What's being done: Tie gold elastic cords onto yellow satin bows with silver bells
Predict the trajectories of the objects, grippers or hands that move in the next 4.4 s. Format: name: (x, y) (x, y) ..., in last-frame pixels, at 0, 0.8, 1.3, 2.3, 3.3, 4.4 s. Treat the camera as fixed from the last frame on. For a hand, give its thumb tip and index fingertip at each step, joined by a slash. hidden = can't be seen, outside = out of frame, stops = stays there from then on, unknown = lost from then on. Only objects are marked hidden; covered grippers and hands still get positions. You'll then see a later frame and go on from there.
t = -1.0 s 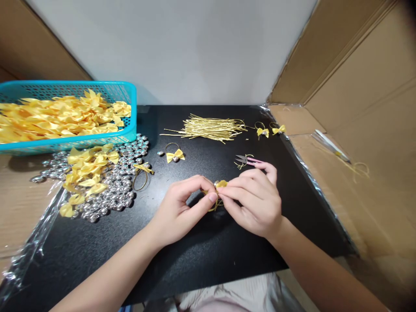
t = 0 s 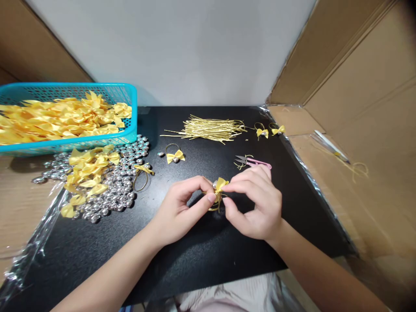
gold elastic cord loop: (216, 207) (216, 206) (215, 205) (215, 200) (218, 203) (224, 186)
left hand: (216, 193)/(211, 205) (217, 196)/(214, 206) (218, 192)/(214, 204) (215, 187)/(209, 199) (211, 192)/(215, 186) (207, 192)/(215, 184)
right hand: (227, 195)/(225, 194) (224, 187)/(225, 198) (226, 186)/(227, 195) (231, 182)/(229, 185) (216, 197)/(222, 205) (228, 181)/(228, 184)

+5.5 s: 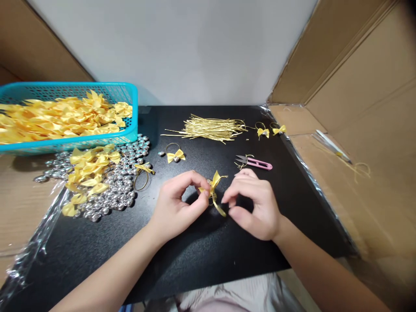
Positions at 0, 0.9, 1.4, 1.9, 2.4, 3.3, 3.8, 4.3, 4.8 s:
yellow satin bow with silver bell: (212, 185) (203, 175) (212, 183) (215, 184) (206, 179) (210, 178) (209, 182) (220, 209) (208, 222)
gold elastic cord loop: (219, 206) (211, 184) (212, 196) (219, 178) (225, 185) (223, 199) (225, 183) (220, 187) (228, 174)
left hand: (206, 191)/(207, 195) (199, 180)/(197, 180) (206, 189)/(206, 189) (206, 191)/(209, 193) (195, 182)/(196, 184) (205, 185)/(201, 187) (211, 189)/(197, 182) (214, 204)/(212, 182) (215, 197)/(209, 186)
right hand: (223, 209)/(225, 210) (221, 196)/(224, 207) (218, 190)/(218, 191) (219, 189)/(219, 197) (255, 183)/(261, 197) (221, 197)/(226, 200) (230, 180)/(219, 165) (232, 194)/(219, 172) (235, 166)/(228, 163)

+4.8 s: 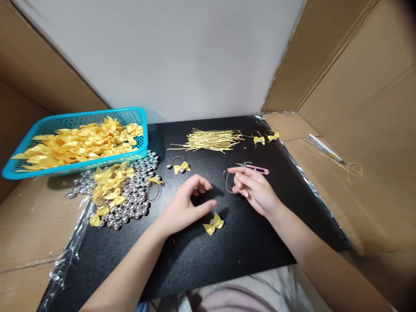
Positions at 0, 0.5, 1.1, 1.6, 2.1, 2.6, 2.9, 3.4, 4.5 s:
yellow satin bow with silver bell: (213, 224) (208, 199) (216, 191) (220, 194) (219, 191) (220, 190) (219, 190) (218, 196) (218, 198)
left hand: (218, 203)/(212, 193) (219, 205)/(206, 203) (216, 189)/(212, 192) (218, 191)/(213, 197) (222, 194)/(217, 197) (221, 192)/(215, 196) (221, 193)/(213, 197) (222, 196)/(220, 187) (222, 203)/(224, 191)
right hand: (234, 174)/(228, 172) (229, 184)/(229, 183) (219, 198)/(219, 188) (226, 194)/(226, 196) (221, 196)/(218, 196) (228, 190)/(227, 197) (229, 193)/(227, 199) (226, 196)/(226, 201) (225, 199)/(228, 203)

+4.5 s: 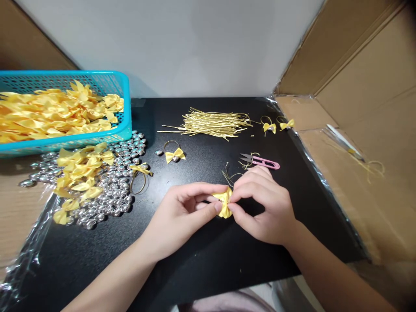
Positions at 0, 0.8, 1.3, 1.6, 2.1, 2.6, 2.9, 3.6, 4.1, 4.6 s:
left hand: (226, 206)/(231, 191) (226, 204)/(227, 193) (225, 204)/(224, 182) (217, 196)/(220, 180) (213, 202)/(220, 185) (223, 199)/(216, 207) (227, 198)/(222, 208) (224, 201)/(228, 199) (226, 194)/(231, 202) (206, 185)/(223, 192)
right hand: (230, 200)/(234, 206) (235, 196)/(238, 205) (227, 200)/(222, 195) (230, 194)/(231, 200) (227, 204)/(222, 183) (228, 206)/(222, 214) (230, 202)/(223, 209) (223, 205)/(234, 215) (218, 204)/(226, 221) (222, 201)/(228, 217)

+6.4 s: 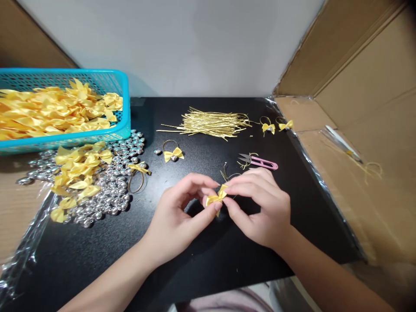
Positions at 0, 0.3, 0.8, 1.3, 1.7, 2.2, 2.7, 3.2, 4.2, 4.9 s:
yellow satin bow with silver bell: (218, 198) (217, 201) (220, 205) (219, 205) (221, 203) (220, 199) (217, 194) (219, 194) (216, 185) (216, 189)
left hand: (218, 204)/(217, 191) (220, 206)/(219, 192) (218, 210)/(221, 197) (219, 206)/(221, 199) (218, 207)/(217, 201) (217, 201)/(215, 198) (218, 199)/(231, 186) (218, 198)/(223, 185) (214, 189)/(211, 177) (213, 188)/(209, 179)
right hand: (227, 195)/(225, 198) (226, 199)/(222, 202) (230, 200)/(229, 210) (230, 197)/(232, 207) (233, 199)/(231, 200) (244, 187)/(244, 196) (230, 195)/(224, 198) (225, 195)/(225, 198) (225, 198)/(228, 196) (224, 196)/(226, 203)

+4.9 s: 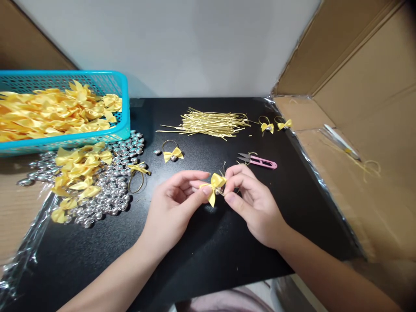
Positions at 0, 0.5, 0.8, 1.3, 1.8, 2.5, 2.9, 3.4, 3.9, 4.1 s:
yellow satin bow with silver bell: (215, 188) (216, 190) (218, 193) (217, 191) (217, 191) (217, 191) (217, 199) (216, 204) (219, 204) (216, 206)
left hand: (212, 187)/(208, 178) (217, 191)/(218, 184) (216, 193)/(219, 194) (219, 206)/(219, 190) (210, 193)/(217, 190) (213, 205)/(223, 205) (216, 200)/(220, 201) (213, 202)/(218, 208) (214, 206)/(219, 207) (212, 206)/(212, 215)
right hand: (224, 195)/(225, 201) (214, 197)/(215, 194) (216, 197)/(221, 195) (220, 195)/(223, 189) (218, 197)/(226, 191) (223, 198)/(232, 199) (221, 201)/(233, 199) (221, 203)/(232, 201) (223, 204)/(231, 205) (221, 209)/(227, 209)

